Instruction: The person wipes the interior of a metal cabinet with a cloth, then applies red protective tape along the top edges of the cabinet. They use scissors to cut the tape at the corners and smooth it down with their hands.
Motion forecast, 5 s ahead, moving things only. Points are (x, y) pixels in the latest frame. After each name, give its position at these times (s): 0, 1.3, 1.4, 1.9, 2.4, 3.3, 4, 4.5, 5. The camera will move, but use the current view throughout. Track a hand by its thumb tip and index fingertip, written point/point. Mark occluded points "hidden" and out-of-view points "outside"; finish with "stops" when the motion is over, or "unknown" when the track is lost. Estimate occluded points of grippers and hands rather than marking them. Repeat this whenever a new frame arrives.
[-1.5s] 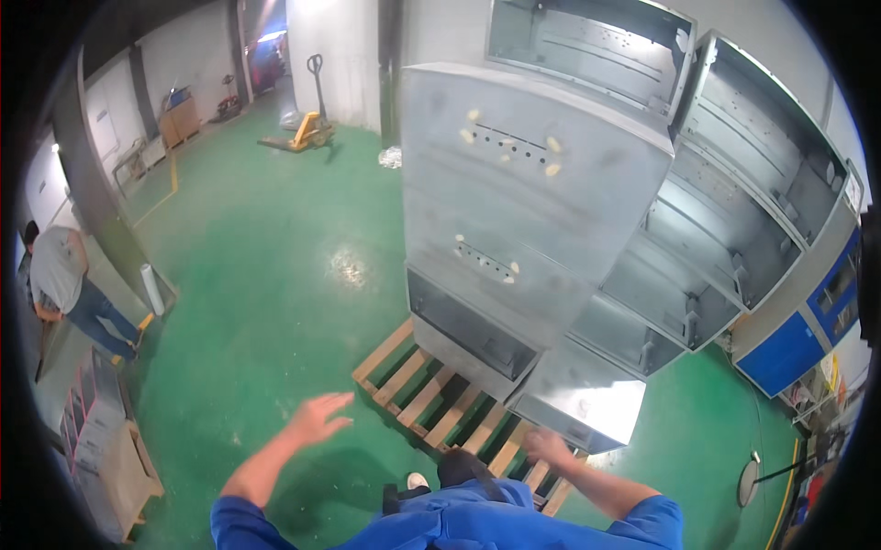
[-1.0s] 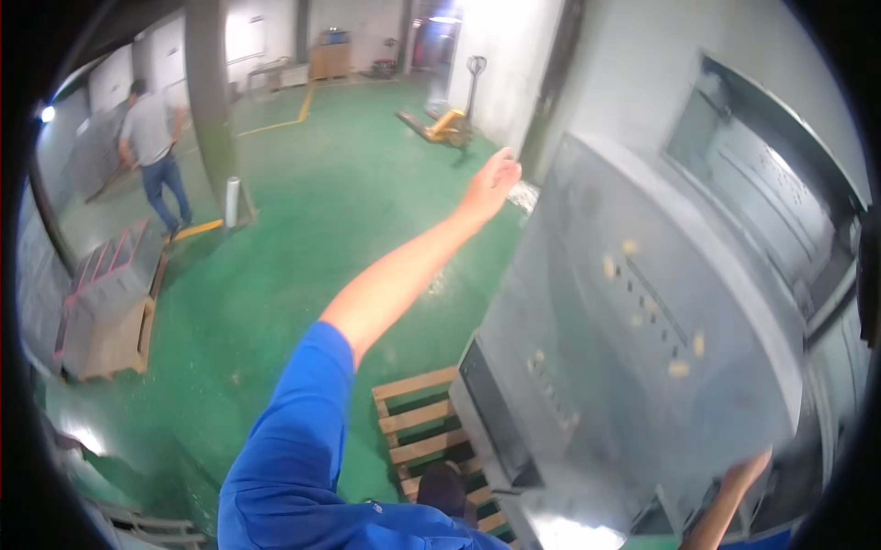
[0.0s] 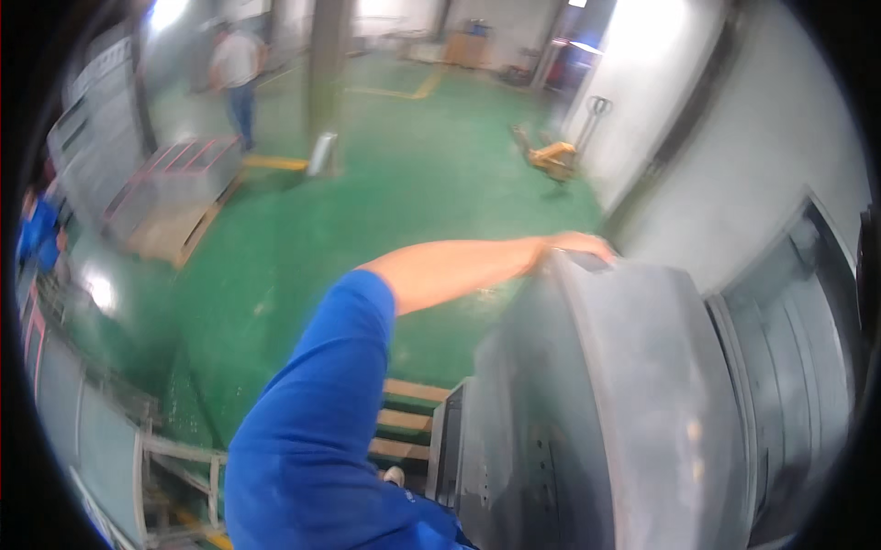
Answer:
large grey metal cabinet: (606, 412) (122, 413) (99, 419) (89, 437) (108, 447) (110, 436) (110, 439) (119, 439) (141, 447)
right hand: (697, 410)/(689, 401) (123, 296)/(136, 293) (98, 296)/(107, 296) (80, 340)/(82, 338) (113, 336)/(120, 331) (128, 365)/(130, 360) stops

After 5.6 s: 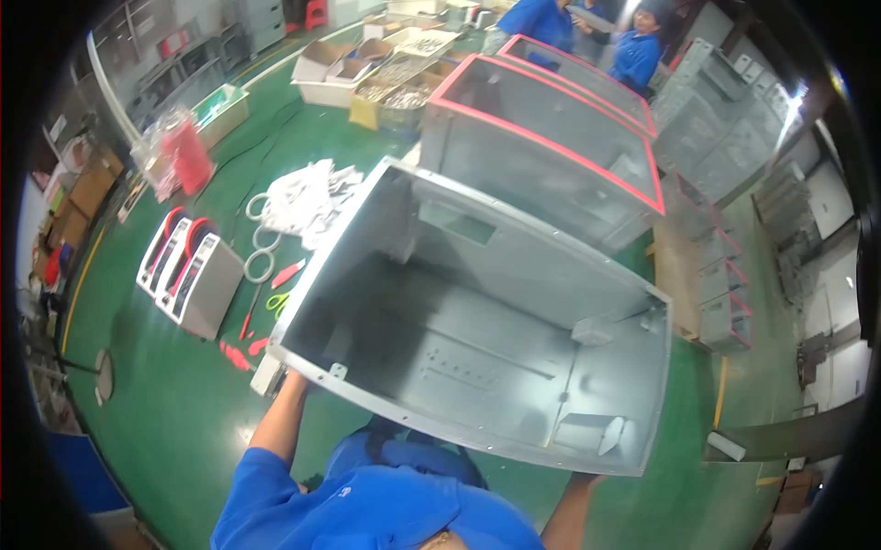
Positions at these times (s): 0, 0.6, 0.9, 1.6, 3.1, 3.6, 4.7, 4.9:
large grey metal cabinet: (479, 323) (518, 320) (537, 319) (494, 324) stops
white cloth: (308, 201) (308, 201) (301, 204) (320, 119) (681, 289) (659, 456) (327, 160) (216, 160)
left hand: (299, 334)/(304, 327) (296, 310)/(289, 295) (322, 240)/(302, 204) (322, 123)/(314, 90) (360, 280)/(388, 258) (359, 281)/(383, 263) (245, 260)/(267, 227) (205, 213)/(231, 186)

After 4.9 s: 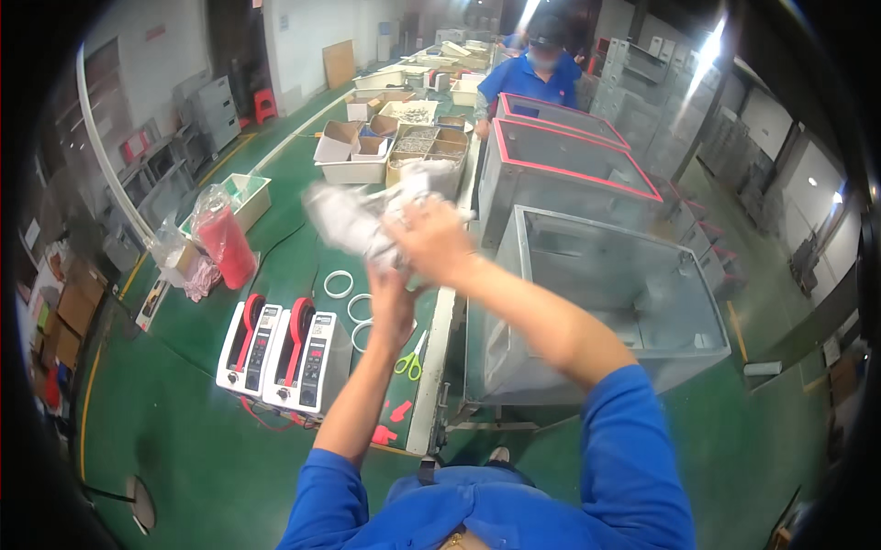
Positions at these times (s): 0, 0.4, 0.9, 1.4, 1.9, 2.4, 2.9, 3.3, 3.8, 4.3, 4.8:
white cloth: (374, 216) (361, 230) (379, 259) stops
left hand: (391, 265)/(391, 242) (374, 224)/(357, 216) (494, 274)/(485, 239) (557, 338)/(566, 298) (548, 330)/(554, 291) (548, 325)/(549, 287) (546, 324)/(545, 291) stops
right hand: (410, 245)/(395, 218) (444, 325)/(432, 283) (696, 329)/(702, 315) (701, 331)/(700, 323) (701, 329)/(699, 323) (700, 329)/(699, 322) (701, 329)/(699, 322) (699, 330)/(698, 322) (698, 329)/(696, 322) stops

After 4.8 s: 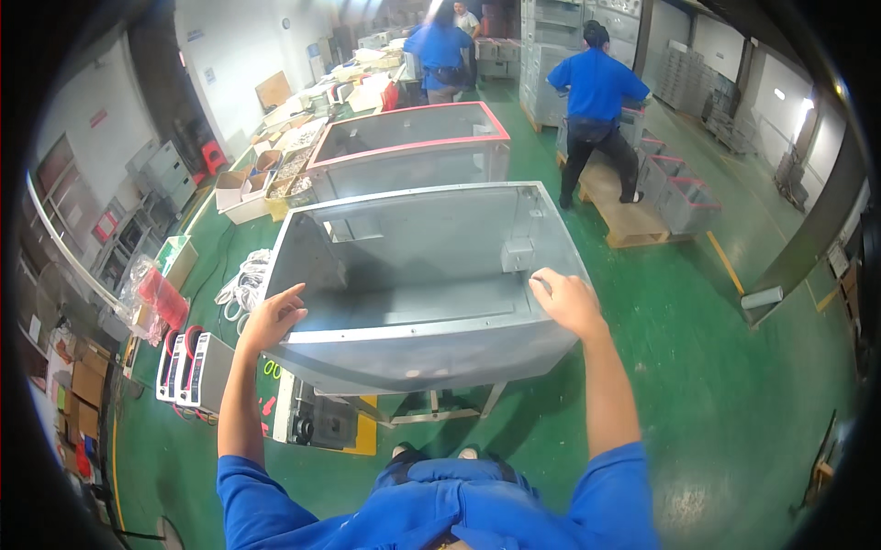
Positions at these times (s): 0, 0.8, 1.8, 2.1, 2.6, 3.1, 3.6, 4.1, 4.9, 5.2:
red tape strip: hidden hidden hidden hidden (192, 421) (195, 433) (289, 454) (407, 456) (417, 443) (408, 398)
left hand: (301, 316)/(302, 286) (276, 318)/(281, 292) (299, 306)/(292, 281) (197, 392)/(190, 386) (186, 416)/(191, 416) (189, 430)/(196, 439) (279, 463)/(281, 468) (392, 476)/(393, 471) (382, 461)/(385, 448) (297, 420)/(297, 410)
right hand: (535, 287)/(539, 282) (226, 402)/(223, 386) (466, 299)/(465, 300) (493, 280)/(490, 283) (457, 292)/(469, 290) (459, 294)/(472, 291) (397, 348)/(390, 335) (494, 497)/(500, 481) (517, 422)/(516, 414) (578, 365)/(587, 353)

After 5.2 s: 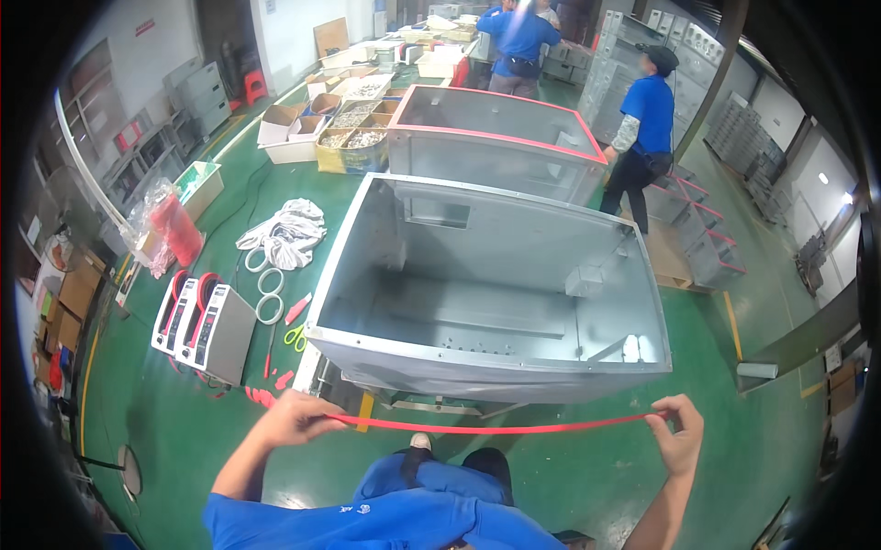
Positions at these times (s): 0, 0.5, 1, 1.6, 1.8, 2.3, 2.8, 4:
red tape strip: (489, 429) (498, 350) (510, 335) (539, 337) (538, 345) (536, 356) stops
left hand: (342, 429)/(343, 417) (285, 347)/(282, 339) (292, 313)/(288, 313) (279, 298)/(275, 300) (275, 299)/(273, 301) (271, 304)/(270, 307) stops
right hand: (646, 418)/(657, 409) (676, 344)/(679, 343) (675, 336)/(678, 335) (676, 338)/(675, 338) (671, 345)/(671, 348) (667, 353)/(667, 357) (662, 358)/(661, 358) (661, 360)/(662, 361)

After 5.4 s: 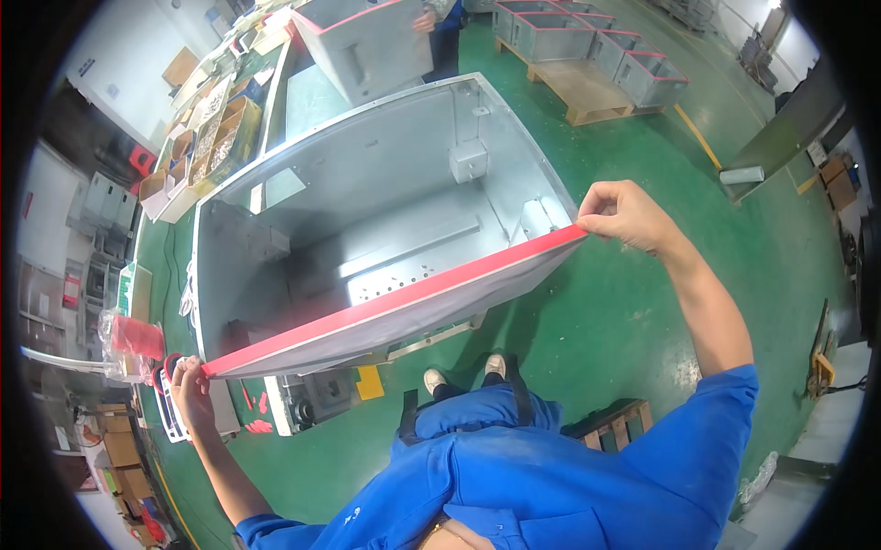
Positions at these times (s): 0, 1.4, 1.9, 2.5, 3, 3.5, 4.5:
red tape strip: (396, 298) (370, 308) (350, 314) (333, 321) (342, 317) (359, 309) (309, 325)
left hand: (192, 363)/(190, 366) (201, 364)/(199, 369) (204, 364)/(201, 367) (207, 363)/(204, 367) (207, 366)/(202, 369) (206, 365)/(202, 367) (211, 358)/(208, 362)
right hand: (583, 223)/(588, 224) (586, 215)/(588, 210) (574, 220)/(576, 200) (458, 303)/(437, 267) (454, 306)/(436, 270) (435, 318)/(413, 281) (443, 309)/(415, 275)

